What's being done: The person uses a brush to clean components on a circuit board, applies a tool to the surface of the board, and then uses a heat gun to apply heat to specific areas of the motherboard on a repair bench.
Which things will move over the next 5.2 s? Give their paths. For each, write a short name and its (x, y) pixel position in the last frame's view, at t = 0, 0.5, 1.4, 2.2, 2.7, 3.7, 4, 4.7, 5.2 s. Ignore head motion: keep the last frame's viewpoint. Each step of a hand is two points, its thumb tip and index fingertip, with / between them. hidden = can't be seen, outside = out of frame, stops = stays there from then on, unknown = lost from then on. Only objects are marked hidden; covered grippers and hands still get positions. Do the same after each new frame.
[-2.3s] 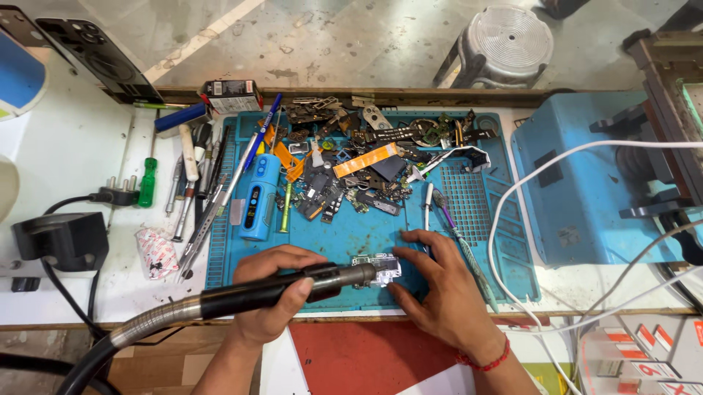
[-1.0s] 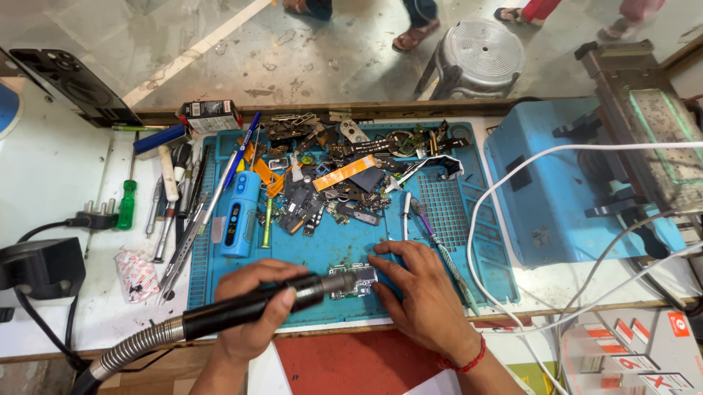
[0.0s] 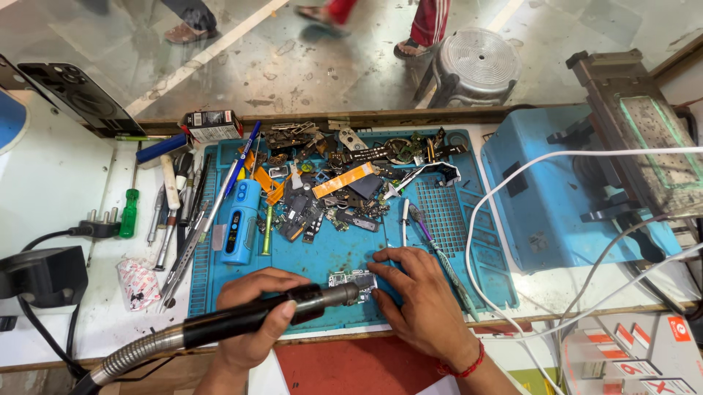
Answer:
right hand: (377, 294)/(371, 267) (378, 295)/(373, 267) (377, 294)/(372, 266) (368, 310)/(363, 272) (374, 310)/(366, 273) (382, 308)/(367, 273) (373, 311)/(365, 273) stops

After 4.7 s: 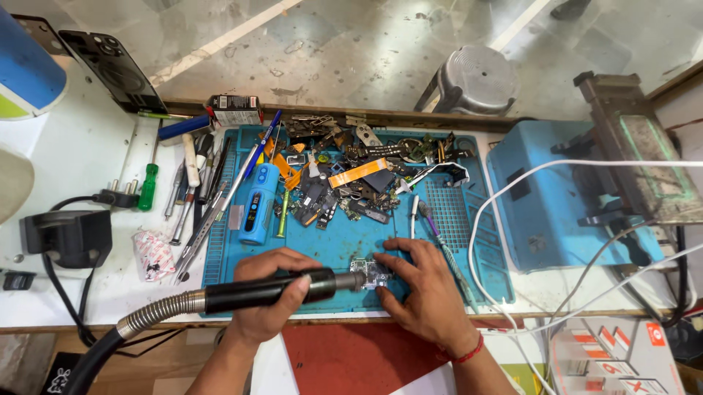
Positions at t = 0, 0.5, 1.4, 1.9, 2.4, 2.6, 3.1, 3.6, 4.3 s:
left hand: (310, 280)/(309, 270) (309, 279)/(309, 266) (306, 269)/(307, 259) (310, 271)/(310, 263) (304, 270)/(303, 262) (304, 267)/(303, 260) (302, 265)/(304, 257) (311, 271)/(311, 263) (305, 270)/(306, 259)

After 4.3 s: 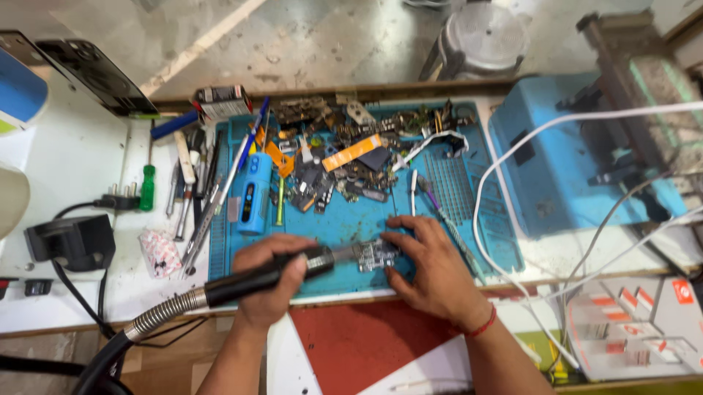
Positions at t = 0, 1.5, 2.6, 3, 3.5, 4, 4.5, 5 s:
black heat gun with hose: (275, 275) (276, 274) (279, 269) (282, 275) (287, 274) (288, 267) (290, 275) (292, 280)
left hand: (303, 258)/(304, 247) (308, 261)/(310, 249) (312, 261)/(312, 249) (316, 260)/(312, 247) (319, 263)/(316, 249) (320, 262)/(319, 247) (324, 271)/(321, 251) (325, 271)/(324, 253)

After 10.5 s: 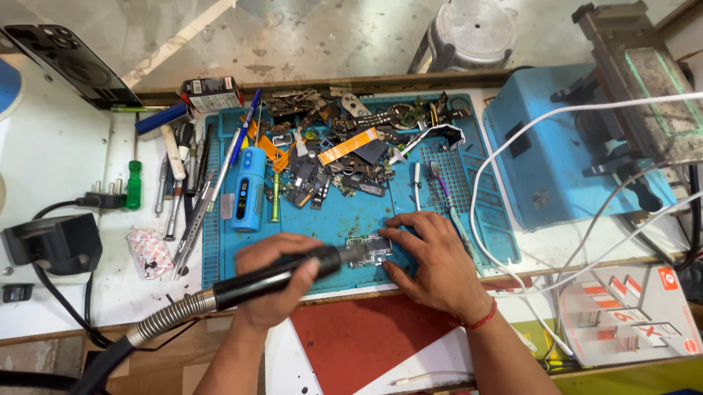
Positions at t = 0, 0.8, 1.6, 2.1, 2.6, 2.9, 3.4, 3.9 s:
black heat gun with hose: (282, 275) (276, 273) (262, 286) (281, 289) (277, 288) (272, 280) stops
left hand: (315, 262)/(313, 248) (311, 262)/(310, 250) (294, 270)/(297, 259) (312, 276)/(312, 258) (308, 278)/(310, 262) (304, 265)/(304, 255) (303, 263)/(303, 251) (308, 266)/(308, 252)

